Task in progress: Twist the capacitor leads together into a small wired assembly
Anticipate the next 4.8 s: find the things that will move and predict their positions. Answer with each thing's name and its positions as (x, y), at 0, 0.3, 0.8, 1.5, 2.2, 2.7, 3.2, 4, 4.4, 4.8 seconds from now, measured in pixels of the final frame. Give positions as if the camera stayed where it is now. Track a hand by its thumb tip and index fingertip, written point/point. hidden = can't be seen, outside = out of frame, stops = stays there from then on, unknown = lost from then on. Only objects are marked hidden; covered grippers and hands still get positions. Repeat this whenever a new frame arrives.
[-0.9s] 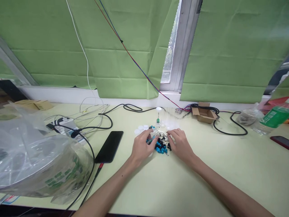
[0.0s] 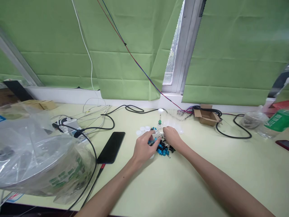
clear plastic tube with blue component: (154, 139) (154, 139) (153, 138) (153, 138) (151, 135) stops
small silver metal pin: hidden hidden hidden (163, 124) (156, 124) (155, 126) (155, 127) hidden hidden hidden
left hand: (159, 138)/(156, 133) (159, 139)/(156, 134) (158, 138)/(156, 133) (158, 137)/(155, 133) (157, 134)/(154, 132) stops
right hand: (168, 133)/(165, 134) (167, 135)/(164, 133) (167, 135)/(163, 134) (164, 120)/(163, 122) (158, 120)/(157, 123) (157, 124)/(157, 126) (157, 125)/(156, 126) (153, 130)/(151, 127) (158, 123)/(155, 125) (164, 132)/(161, 133)

